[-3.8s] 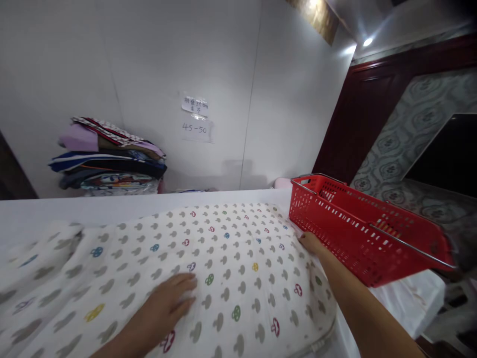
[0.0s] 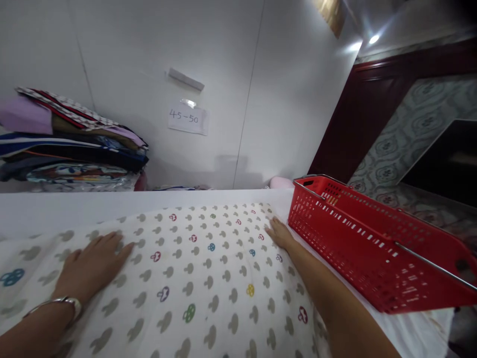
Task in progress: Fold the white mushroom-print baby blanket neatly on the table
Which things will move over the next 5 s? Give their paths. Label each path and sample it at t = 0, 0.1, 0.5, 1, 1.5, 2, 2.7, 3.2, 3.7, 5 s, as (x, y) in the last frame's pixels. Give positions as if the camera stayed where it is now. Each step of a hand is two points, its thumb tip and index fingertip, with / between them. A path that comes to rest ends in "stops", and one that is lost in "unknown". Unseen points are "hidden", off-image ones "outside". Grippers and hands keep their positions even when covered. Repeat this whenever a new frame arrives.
white mushroom-print baby blanket: (153, 278) (153, 277) (152, 279) (145, 291) (117, 321) (122, 322) (124, 324) (126, 317) (134, 297) (139, 297)
right hand: (266, 230)/(270, 222) (267, 231)/(271, 222) (273, 247)/(278, 235) (342, 292)/(335, 285) (334, 313)/(332, 304) (340, 311)/(340, 312) (338, 315)/(335, 315) (318, 318)/(316, 322) (335, 320)/(334, 316) (339, 319)/(338, 324)

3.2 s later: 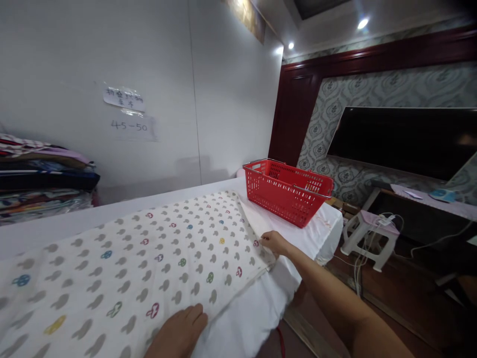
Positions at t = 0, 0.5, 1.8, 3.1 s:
white mushroom-print baby blanket: (136, 271) (133, 272) (140, 264) (146, 256)
right hand: (263, 240)/(263, 244) (274, 240)/(275, 239) (276, 238)/(276, 242) (274, 233)/(275, 236)

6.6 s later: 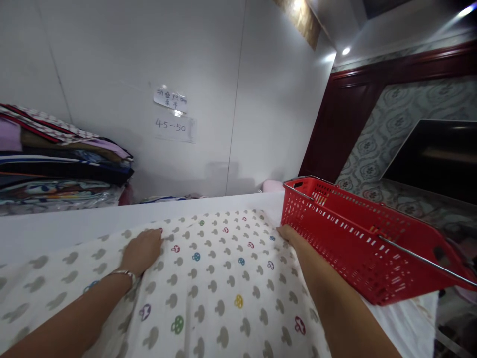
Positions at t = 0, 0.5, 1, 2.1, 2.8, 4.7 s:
white mushroom-print baby blanket: (153, 288) (155, 286) (153, 287) (157, 285) outside outside
left hand: (161, 238)/(160, 240) (167, 238)/(164, 241) (171, 244)/(169, 247) (174, 245)/(172, 242) outside unknown

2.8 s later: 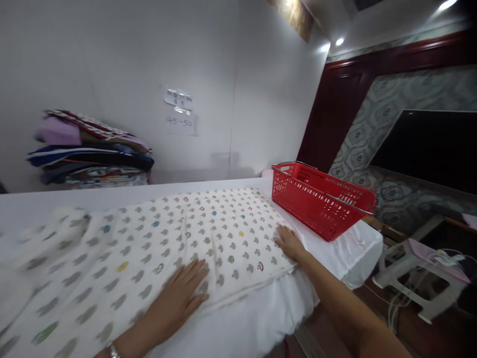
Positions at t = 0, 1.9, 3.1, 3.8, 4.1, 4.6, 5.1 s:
white mushroom-print baby blanket: (153, 249) (159, 258) (121, 260) (121, 257) (119, 257) (121, 257) (143, 242)
left hand: (205, 293)/(212, 268) outside outside outside outside outside outside

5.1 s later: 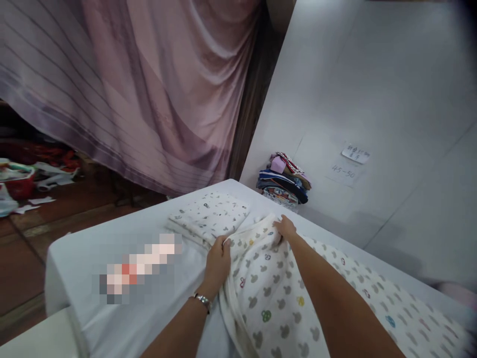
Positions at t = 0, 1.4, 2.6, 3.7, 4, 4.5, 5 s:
white mushroom-print baby blanket: (328, 283) (329, 289) outside (276, 255) (296, 254) (317, 289) (333, 310)
left hand: (229, 241)/(231, 243) (248, 259)/(249, 264) (204, 293)/(207, 283) (184, 253)/(186, 256) (185, 251)/(186, 253) (185, 250)/(187, 253) (187, 254)/(190, 255)

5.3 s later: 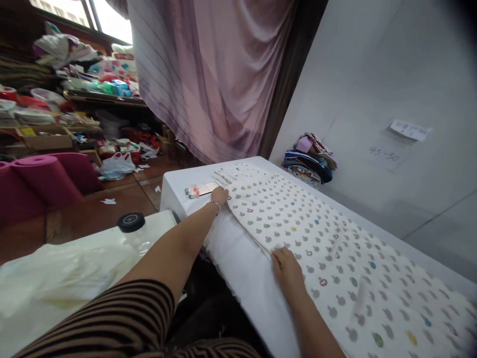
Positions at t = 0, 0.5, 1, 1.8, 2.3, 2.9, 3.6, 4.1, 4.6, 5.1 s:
white mushroom-print baby blanket: (335, 241) (336, 247) (325, 242) (328, 249) (312, 236) (309, 234) (309, 234) (316, 230) (319, 232) (314, 232)
left hand: (229, 187)/(227, 191) (230, 214)/(233, 205) (252, 229)/(255, 231) (257, 241)/(261, 244) (264, 248)/(273, 254) (300, 280)/(300, 284) (308, 300)/(310, 297) (316, 302)/(311, 307) (322, 309)/(321, 312) (324, 314)/(314, 313)
right hand: (275, 256)/(270, 259) (273, 255)/(269, 259) (283, 259)/(278, 262) (280, 265)/(274, 266) (310, 303)/(302, 296) outside/(355, 352) outside/(350, 356) outside outside outside

